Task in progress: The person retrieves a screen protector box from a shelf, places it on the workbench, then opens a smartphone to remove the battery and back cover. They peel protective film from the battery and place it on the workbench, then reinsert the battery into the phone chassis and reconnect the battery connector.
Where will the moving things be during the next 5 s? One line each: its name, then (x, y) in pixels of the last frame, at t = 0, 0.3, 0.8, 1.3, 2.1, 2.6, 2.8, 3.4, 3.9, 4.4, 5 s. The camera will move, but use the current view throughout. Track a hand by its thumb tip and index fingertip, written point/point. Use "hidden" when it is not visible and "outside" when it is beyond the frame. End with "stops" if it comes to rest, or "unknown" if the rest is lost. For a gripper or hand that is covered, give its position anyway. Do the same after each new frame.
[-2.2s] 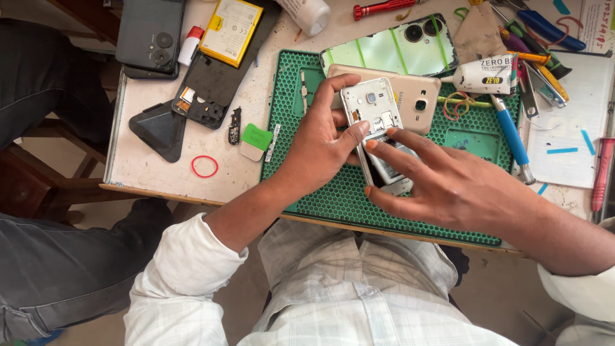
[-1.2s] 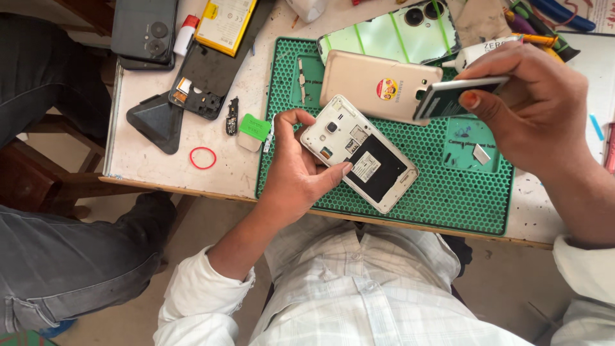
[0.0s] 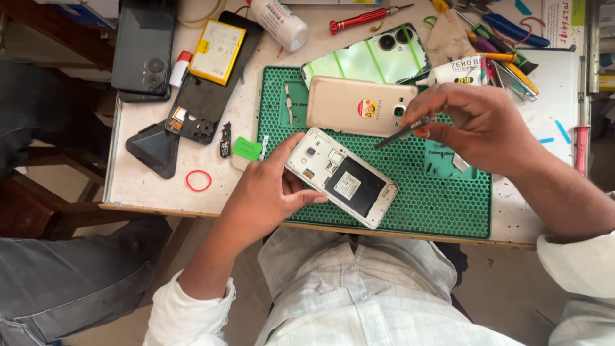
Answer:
black Samsung battery: (404, 133) (404, 147) (401, 154) (406, 138) (399, 159) (398, 162) (398, 165) (403, 160) (399, 156) stops
small white flat piece: (460, 162) (460, 162) (460, 162) (460, 162) (451, 165) (445, 167) hidden hidden hidden hidden hidden
left hand: (325, 198)/(299, 134) (326, 204)/(292, 145) (357, 204)/(340, 122) (410, 169)/(423, 110) (408, 170)/(410, 155) (416, 177)/(419, 160) (413, 179)/(417, 163) (415, 173)/(416, 159) (417, 170)/(415, 154) stops
right hand: (423, 131)/(414, 119) (423, 140)/(417, 133) (413, 148)/(403, 128) (472, 119)/(485, 96) (462, 165)/(477, 169) (454, 166)/(458, 157) (443, 165)/(442, 159) (433, 161)/(443, 150) (431, 154)/(439, 147) stops

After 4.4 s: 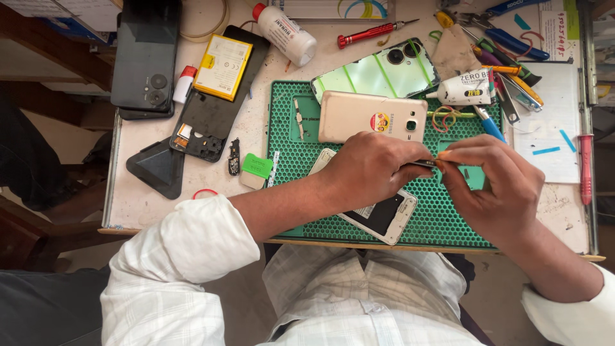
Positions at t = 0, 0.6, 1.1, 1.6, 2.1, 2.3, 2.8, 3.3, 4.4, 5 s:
black Samsung battery: (413, 164) (414, 165) (413, 165) (416, 169) (416, 171) stops
right hand: (443, 161)/(452, 155) (443, 162)/(452, 159) (441, 160)/(450, 157) (441, 162)/(452, 161) (439, 166)/(450, 165) (439, 166)/(450, 164) (439, 170)/(451, 168) stops

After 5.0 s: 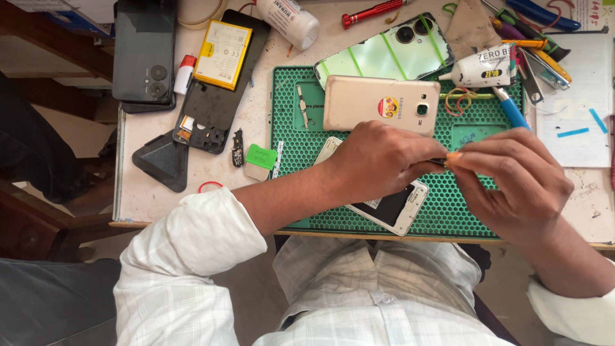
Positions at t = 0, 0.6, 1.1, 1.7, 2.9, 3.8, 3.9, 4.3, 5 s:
left hand: (441, 174)/(444, 159) (439, 175)/(442, 160) (440, 173)/(439, 158) (439, 175)/(442, 156) (440, 171)/(437, 155) (442, 172)/(434, 152) (442, 173)/(434, 153) (440, 173)/(436, 154) (442, 171)/(433, 149)
right hand: (451, 159)/(461, 156) (448, 164)/(458, 160) (449, 160)/(456, 157) (452, 160)/(463, 156) (469, 153)/(489, 146) (455, 149)/(473, 146) (456, 151)/(474, 147) (449, 155)/(464, 155) (454, 146)/(470, 143)

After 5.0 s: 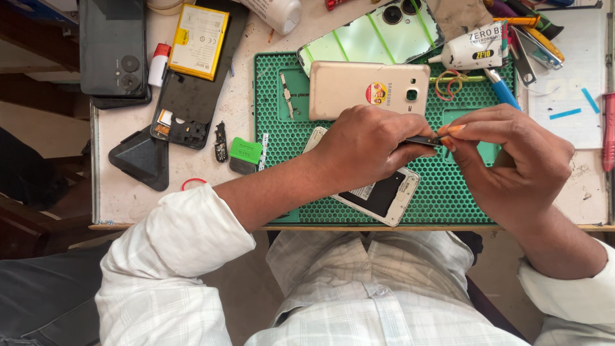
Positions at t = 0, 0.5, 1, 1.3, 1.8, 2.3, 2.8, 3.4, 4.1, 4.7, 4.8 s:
right hand: (445, 133)/(461, 129) (439, 134)/(459, 133) (432, 146)/(449, 137) (439, 143)/(455, 130) (437, 139)/(449, 130) (433, 146)/(451, 135) (437, 143)/(451, 135) (436, 147)/(450, 141) (436, 146)/(449, 139) (443, 137)/(451, 133) (441, 136)/(450, 130)

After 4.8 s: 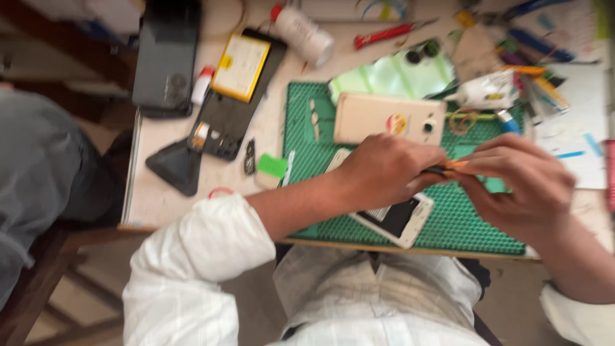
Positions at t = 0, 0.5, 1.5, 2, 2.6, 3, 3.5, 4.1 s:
black Samsung battery: (434, 170) (425, 160) (421, 144) (422, 149) (420, 150) (420, 150) (420, 150) (415, 137)
left hand: (443, 185)/(438, 166) (441, 179)/(434, 161) (438, 161)/(427, 141) (437, 167)/(427, 146) (437, 168)/(427, 147) (436, 169)/(424, 149) (436, 169)/(426, 149) (430, 152)/(419, 134)
right hand: (454, 166)/(464, 161) (448, 165)/(457, 158) (441, 143)/(451, 132) (441, 149)/(453, 141) (441, 152)/(452, 143) (443, 153)/(455, 144) (444, 152)/(457, 144) (430, 135)/(442, 122)

